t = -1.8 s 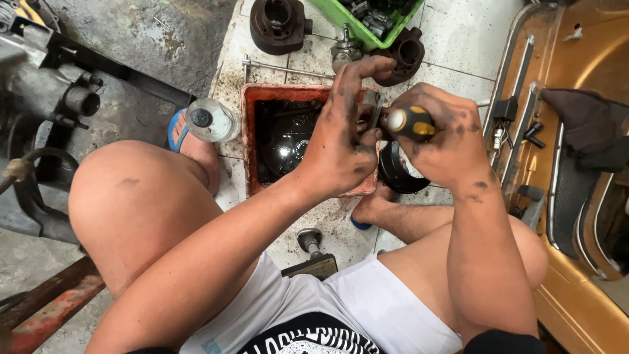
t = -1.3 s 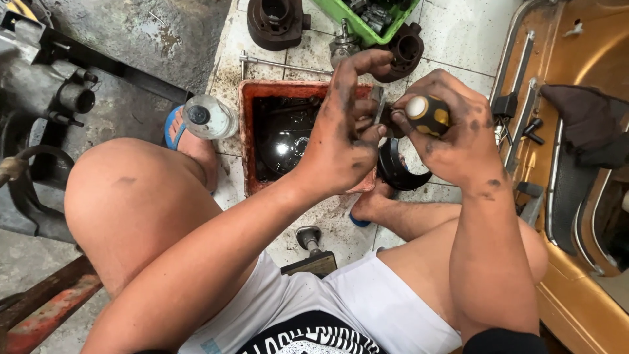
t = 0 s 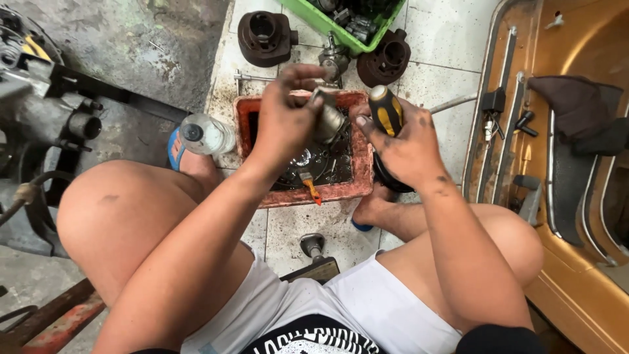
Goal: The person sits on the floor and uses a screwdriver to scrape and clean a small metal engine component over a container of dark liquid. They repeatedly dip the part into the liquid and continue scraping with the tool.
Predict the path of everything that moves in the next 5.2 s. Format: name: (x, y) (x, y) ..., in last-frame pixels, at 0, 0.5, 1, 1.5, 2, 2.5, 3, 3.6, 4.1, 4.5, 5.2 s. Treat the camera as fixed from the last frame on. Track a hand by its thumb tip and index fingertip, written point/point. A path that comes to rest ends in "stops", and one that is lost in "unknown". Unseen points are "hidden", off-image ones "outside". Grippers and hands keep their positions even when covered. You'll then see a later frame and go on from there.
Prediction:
yellow and black screwdriver: (387, 118) (379, 130) (435, 105) (397, 119) (406, 113) (402, 118) (395, 119) (398, 115) (404, 107) (445, 102) (505, 134)
small flanged metal engine component: (329, 116) (338, 118) (359, 99) (353, 105) (363, 102) (362, 101) (363, 99) (363, 97) (355, 103) (350, 96) (332, 82)
left hand: (318, 103)/(321, 74) (330, 98)/(332, 103) (350, 109)/(353, 98) (355, 120)/(358, 97) (354, 123)/(360, 93) (357, 121)/(359, 94) (356, 123)/(360, 97) (344, 134)/(357, 104) (356, 118)/(360, 107) (352, 104)/(355, 97) (317, 77)/(331, 84)
right hand: (362, 125)/(368, 115) (354, 125)/(353, 122) (397, 95)/(402, 91) (361, 111)/(369, 105) (367, 106)/(376, 100) (371, 105)/(380, 99) (366, 107)/(380, 98) (362, 105)/(374, 105) (365, 110)/(374, 100) (415, 98)/(430, 83) (570, 161)/(552, 143)

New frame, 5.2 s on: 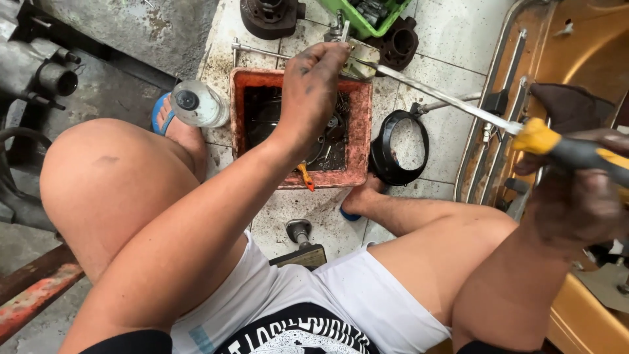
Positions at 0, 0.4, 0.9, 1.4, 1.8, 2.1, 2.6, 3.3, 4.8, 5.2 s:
yellow and black screwdriver: (524, 133) (502, 122) (497, 120) (496, 119) (495, 117) (491, 116) (483, 108) (485, 103) hidden outside
small flanged metal engine component: (357, 57) (361, 62) (362, 62) (363, 63) (364, 63) (362, 62) (354, 61) (349, 55) (345, 59) (340, 62)
left hand: (342, 48)/(355, 59) (352, 51)/(360, 65) (353, 53)/(361, 65) (351, 52)/(353, 76) (352, 53)/(355, 76) (351, 54)/(352, 80) (352, 50)/(356, 66) (350, 65)/(349, 59) (341, 64)/(340, 73) (341, 64)/(341, 74)
right hand: (589, 167)/(570, 146) (555, 153)/(565, 132) (580, 141)/(522, 135) (576, 151)/(574, 127) (557, 144)/(572, 126) (543, 147)/(568, 123) (529, 137)/(589, 118) (550, 141)/(585, 107) unknown

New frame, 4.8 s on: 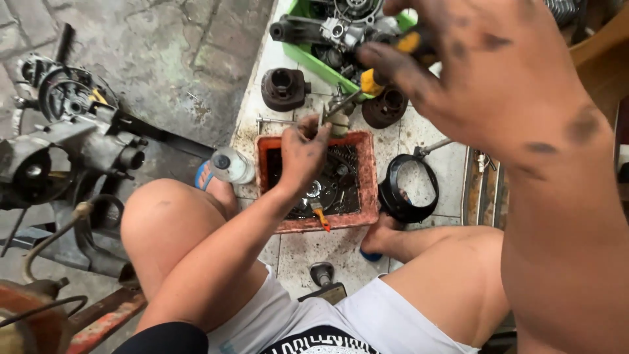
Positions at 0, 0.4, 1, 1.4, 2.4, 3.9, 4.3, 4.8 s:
yellow and black screwdriver: hidden (346, 83) (357, 86) (340, 94) (356, 105) (385, 121) (378, 136) (332, 125)
small flanged metal engine component: (331, 120) (327, 122) (325, 123) (325, 122) (310, 110) (292, 93) (287, 99) (299, 106)
left hand: (329, 124)/(329, 130) (327, 124)/(329, 130) (327, 126)/(328, 125) (328, 124)/(333, 132) (315, 117)/(319, 113) (296, 100)/(294, 91) (291, 105)/(290, 92) (304, 109)/(301, 102)

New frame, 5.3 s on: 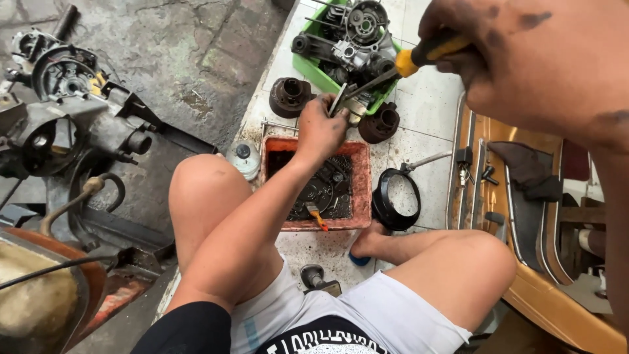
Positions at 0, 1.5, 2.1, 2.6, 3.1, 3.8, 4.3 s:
yellow and black screwdriver: (403, 65) (419, 161) (417, 208) (408, 223) (412, 231) (415, 232) (432, 220)
small flanged metal engine component: (346, 103) (341, 106) (359, 116) (363, 123) (364, 135) (366, 128) (364, 128)
left hand: (350, 111)/(344, 99) (336, 118)/(342, 111) (343, 147)/(354, 127) (347, 152)/(359, 137) (352, 159)/(361, 143) (352, 157)/(364, 135) (353, 155)/(360, 138)
right hand: (458, 61)/(436, 36) (425, 182)/(430, 158) (414, 232)/(426, 206) (405, 241)/(412, 234) (406, 248)/(418, 236) (420, 248)/(425, 236) (431, 248)/(438, 218)

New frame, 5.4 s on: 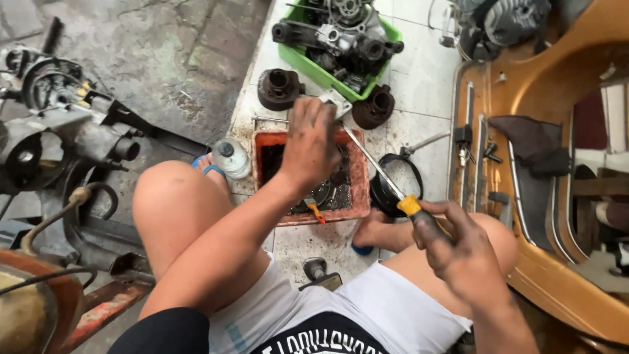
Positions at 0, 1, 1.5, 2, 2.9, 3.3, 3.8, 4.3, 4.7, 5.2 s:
yellow and black screwdriver: (407, 204) (413, 200) (420, 203) (414, 195) (426, 201) (429, 212) (425, 225) (416, 227) (434, 207) (432, 177)
small flanged metal engine component: (335, 105) (337, 106) (342, 108) (337, 115) (345, 111) (349, 108) (352, 118) (355, 127) (354, 117) (342, 118)
left hand: (321, 133)/(333, 120) (330, 136)/(337, 117) (326, 140)/(337, 118) (327, 136)/(333, 121) (334, 134)/(342, 120) (335, 136)/(344, 121) (331, 148)/(348, 132) (344, 145)/(349, 139) (355, 137)/(351, 125) (350, 128)/(343, 126)
right hand: (422, 224)/(420, 209) (420, 232)/(431, 205) (421, 225)/(431, 200) (431, 232)/(426, 200) (446, 242)/(451, 207) (433, 237)/(445, 210) (432, 258)/(445, 234) (424, 273)/(438, 236) (441, 256)/(472, 228) (449, 224)/(464, 176)

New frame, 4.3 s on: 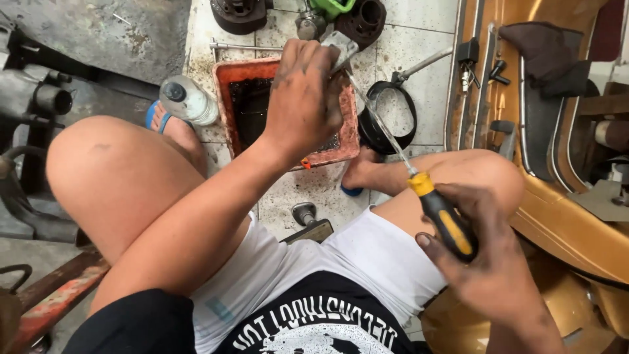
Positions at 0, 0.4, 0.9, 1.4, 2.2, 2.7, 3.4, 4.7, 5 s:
yellow and black screwdriver: (419, 181) (448, 161) (449, 122) (434, 100) (448, 70) (501, 56) (454, 91) (463, 111) (461, 98)
small flanged metal engine component: (340, 51) (338, 37) (322, 38) (318, 40) (322, 57) (325, 48) (328, 49) (340, 48) (327, 45)
left hand: (326, 79)/(333, 69) (341, 66)/(334, 49) (334, 53)/(323, 51) (330, 56)/(321, 40) (306, 87)/(320, 74) (337, 64)/(335, 60) (322, 72)/(327, 63) (325, 76)/(334, 63) (339, 55)/(339, 45)
right hand: (426, 235)/(444, 191) (453, 224)/(498, 189) (468, 186)/(497, 119) (455, 141)/(503, 116) (466, 94)/(474, 55) (489, 71)/(496, 73) (474, 132)/(479, 79) (484, 146)/(500, 103) (520, 153)/(484, 100)

